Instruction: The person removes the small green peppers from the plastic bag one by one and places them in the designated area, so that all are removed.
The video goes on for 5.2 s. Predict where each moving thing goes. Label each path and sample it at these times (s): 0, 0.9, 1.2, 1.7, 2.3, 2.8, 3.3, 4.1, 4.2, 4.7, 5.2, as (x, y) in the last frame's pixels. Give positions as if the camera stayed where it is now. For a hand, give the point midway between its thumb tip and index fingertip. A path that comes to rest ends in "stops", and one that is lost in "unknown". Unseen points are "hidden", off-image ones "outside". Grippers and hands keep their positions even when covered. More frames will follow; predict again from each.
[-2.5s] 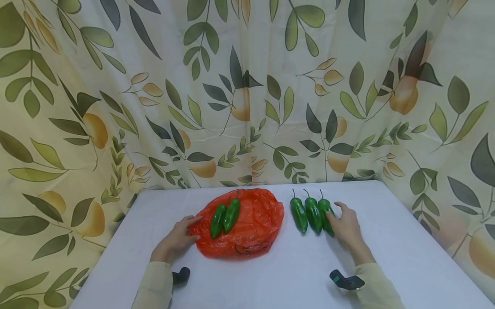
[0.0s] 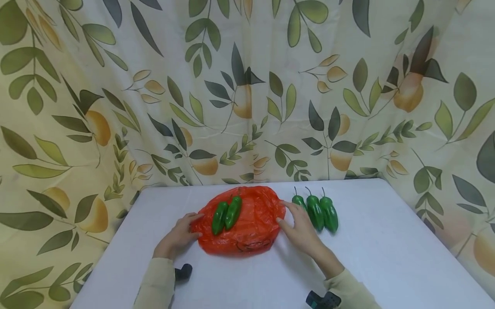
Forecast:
small green pepper: (233, 212) (233, 212) (233, 212) (233, 212) (233, 212) (233, 212) (232, 210) (238, 210) (239, 209) (239, 210) (244, 209)
right hand: (288, 210) (274, 219) (268, 221) (257, 217) (248, 215) (241, 217) (236, 212) (244, 216) (244, 214) (244, 213) (249, 212)

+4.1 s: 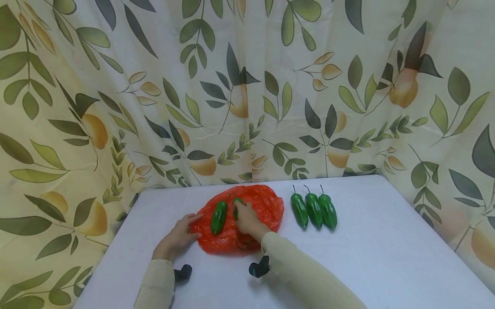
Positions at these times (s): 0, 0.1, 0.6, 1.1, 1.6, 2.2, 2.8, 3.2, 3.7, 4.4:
small green pepper: (237, 210) (238, 209) (238, 210) (243, 209) (251, 209) (268, 216) (282, 211) (291, 207) (305, 203) (315, 198)
right hand: (243, 215) (243, 214) (243, 212) (248, 211) (254, 212) (272, 218) (285, 214) (293, 209) (306, 203) (319, 198)

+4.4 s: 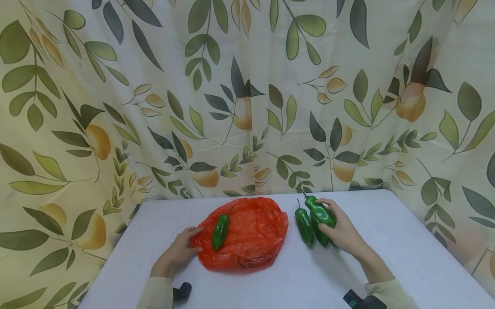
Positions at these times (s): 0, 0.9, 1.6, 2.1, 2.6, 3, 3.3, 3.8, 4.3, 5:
small green pepper: (321, 213) (335, 206) (343, 206) (347, 212) (349, 216) (352, 219) (353, 223) (352, 226) (349, 227) (347, 227)
right hand: (325, 212) (340, 203) (350, 202) (357, 203) (359, 204) (357, 212) (358, 217) (357, 219) (355, 219) (356, 215)

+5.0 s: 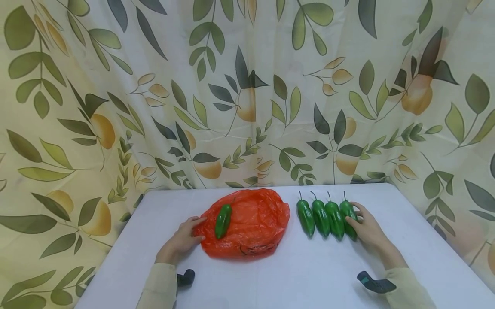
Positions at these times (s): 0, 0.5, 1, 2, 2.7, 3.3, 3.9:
right hand: (358, 208) (360, 203) (347, 201) (321, 205) (297, 222) (280, 221) (254, 223)

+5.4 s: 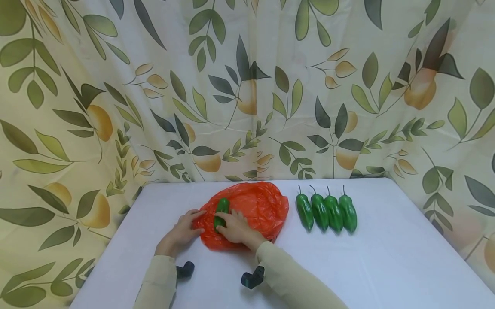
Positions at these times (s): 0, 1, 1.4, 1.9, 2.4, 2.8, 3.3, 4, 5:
small green pepper: (221, 213) (226, 214) (230, 212) (240, 211) (253, 214) (266, 217) (281, 212) (306, 201) (333, 195)
right hand: (224, 220) (230, 220) (234, 216) (244, 217) (258, 221) (272, 224) (287, 217) (312, 205) (340, 197)

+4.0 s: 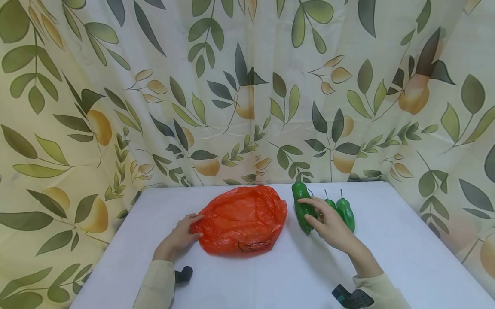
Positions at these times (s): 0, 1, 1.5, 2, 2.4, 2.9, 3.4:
small green pepper: (304, 204) (330, 198) (342, 198) (352, 201) (359, 208) (362, 214) (360, 215)
right hand: (310, 208) (337, 200) (349, 199) (359, 202) (366, 207) (369, 212) (368, 213)

